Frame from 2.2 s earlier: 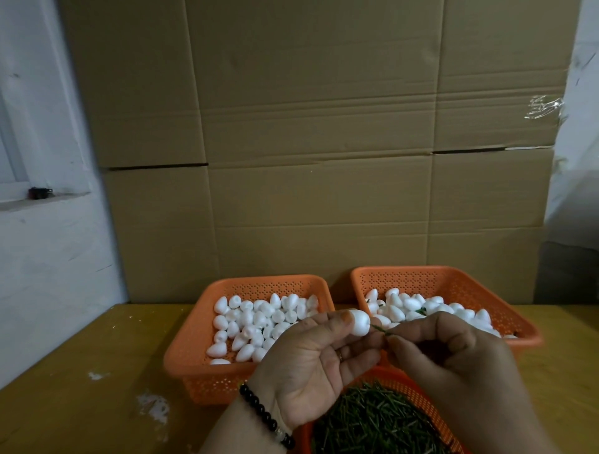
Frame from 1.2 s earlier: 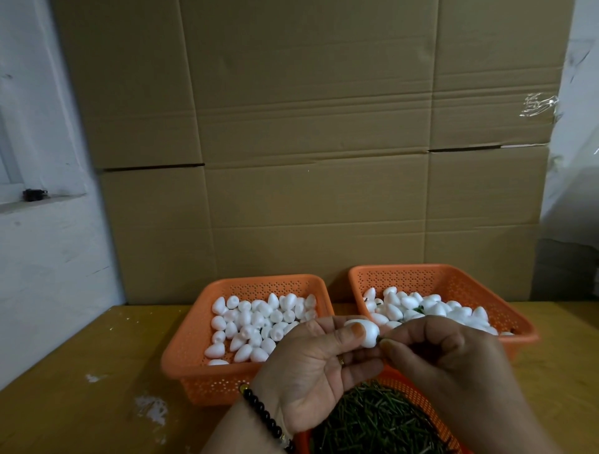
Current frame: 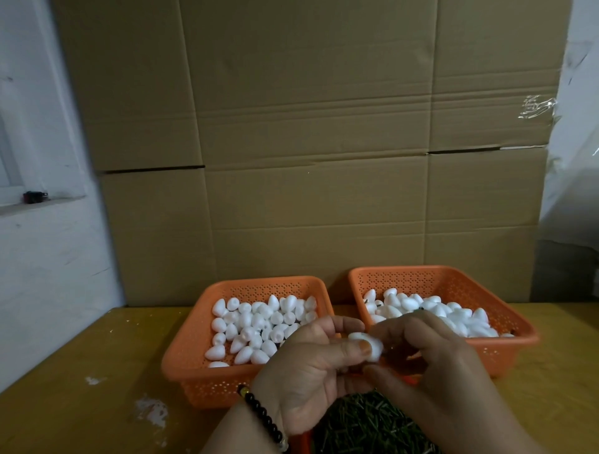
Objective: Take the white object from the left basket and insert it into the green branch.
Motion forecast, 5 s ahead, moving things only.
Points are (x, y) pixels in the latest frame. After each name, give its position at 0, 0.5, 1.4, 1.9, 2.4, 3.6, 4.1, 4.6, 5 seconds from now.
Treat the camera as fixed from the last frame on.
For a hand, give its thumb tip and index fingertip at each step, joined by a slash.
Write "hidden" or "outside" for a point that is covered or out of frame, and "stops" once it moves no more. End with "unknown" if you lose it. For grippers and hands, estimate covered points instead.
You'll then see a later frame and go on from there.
white foam bud: (368, 346) (411, 324) (503, 331) stops
white foam bud: hidden hidden hidden hidden hidden hidden hidden (337, 306) (348, 317)
short green stem: hidden hidden hidden hidden hidden hidden hidden (383, 329) (388, 316)
left hand: (374, 357)/(369, 329) (328, 309)/(318, 303) unknown
right hand: (363, 377)/(365, 344) (408, 336)/(412, 325) unknown

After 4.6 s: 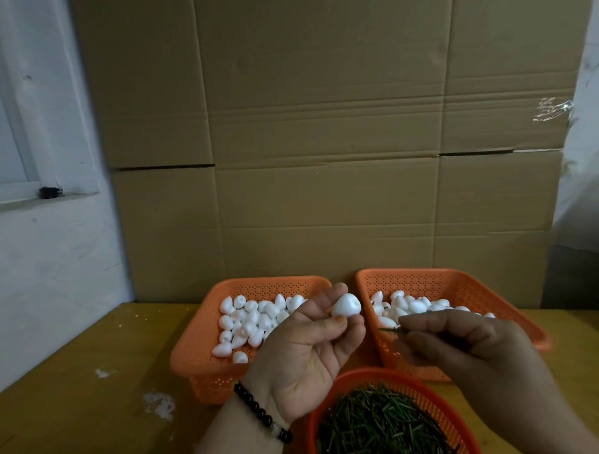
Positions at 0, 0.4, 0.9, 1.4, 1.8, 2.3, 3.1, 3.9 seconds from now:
white foam bud: (346, 306) (357, 318) (361, 311) (372, 315) (378, 322) stops
short green stem: (393, 330) (399, 317) (398, 319) (391, 325) (394, 327) stops
left hand: (349, 329)/(357, 296) (368, 338)/(360, 303) (371, 332)/(371, 305) (373, 319)/(392, 308) (385, 334)/(400, 322) (392, 339)/(399, 322) (392, 338)/(400, 326) (387, 336)/(401, 326)
right hand: (406, 356)/(400, 344) (414, 339)/(405, 311) (415, 336)/(403, 309) (403, 338)/(404, 339) (398, 342)/(404, 339) (400, 348)/(403, 342) (396, 347)/(400, 343) (391, 340)/(396, 331)

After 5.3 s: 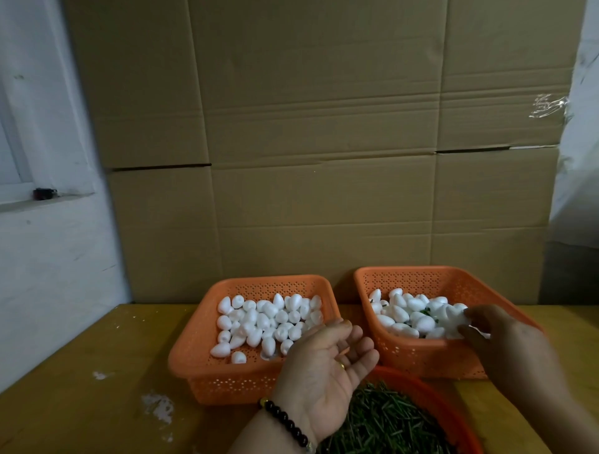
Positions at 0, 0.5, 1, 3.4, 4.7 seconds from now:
left hand: (355, 326)/(355, 321) (273, 295)/(269, 290) (301, 355)/(304, 344) unknown
right hand: (460, 332)/(462, 314) (405, 369)/(401, 362) (326, 358)/(319, 358) unknown

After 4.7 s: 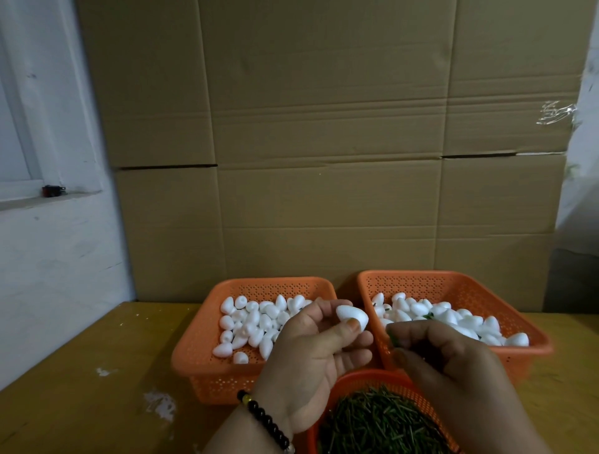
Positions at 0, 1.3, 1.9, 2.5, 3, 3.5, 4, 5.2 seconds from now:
white foam bud: (353, 317) (374, 335) (375, 338) (372, 337) (377, 340) (383, 341) hidden hidden
short green stem: (395, 343) (388, 346) (389, 348) (392, 348) (384, 341) (384, 332) hidden hidden
left hand: (363, 329)/(358, 308) (384, 350)/(386, 333) (387, 354)/(388, 335) (384, 352)/(388, 335) (380, 349)/(402, 346) (382, 339)/(411, 348) (366, 335)/(365, 327) unknown
right hand: (393, 364)/(383, 347) (391, 369)/(388, 354) (393, 370)/(389, 360) (387, 365)/(391, 336) (380, 371)/(385, 333) (378, 361)/(375, 333) (453, 312)/(466, 311) unknown

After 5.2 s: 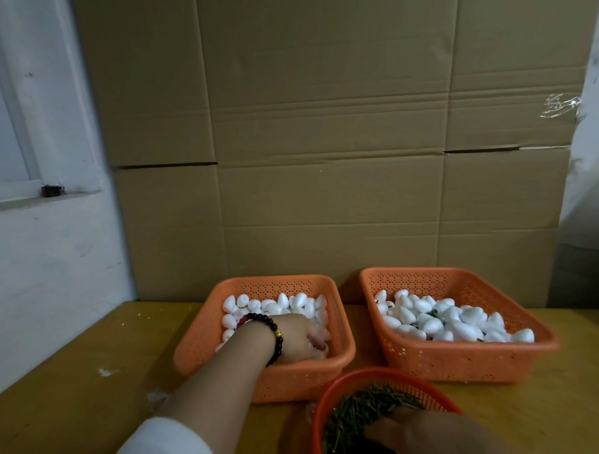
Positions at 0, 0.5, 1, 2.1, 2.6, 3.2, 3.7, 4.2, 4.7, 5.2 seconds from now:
white foam bud: hidden hidden hidden (334, 303) (332, 296) (334, 302) (337, 302) (349, 315) (369, 324) (377, 331)

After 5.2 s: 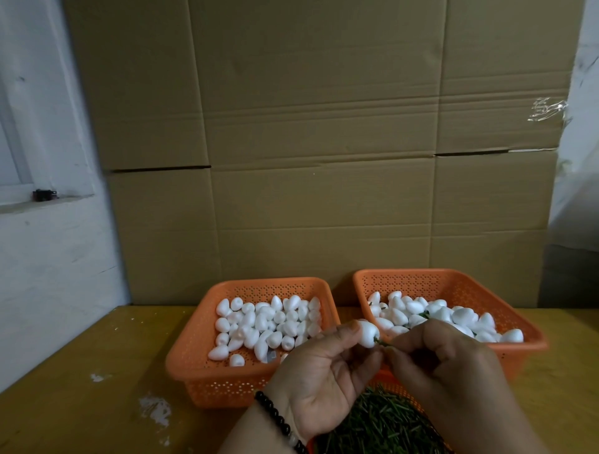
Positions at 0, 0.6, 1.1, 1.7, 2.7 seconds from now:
left hand: (371, 337)/(380, 336) (374, 342)/(384, 338) (375, 343)/(385, 339) (377, 344)/(387, 342) (368, 342)/(373, 324)
right hand: (385, 364)/(389, 360) (386, 368)/(390, 364) (388, 368)/(392, 365) (389, 367)/(392, 365) (378, 371)/(385, 347)

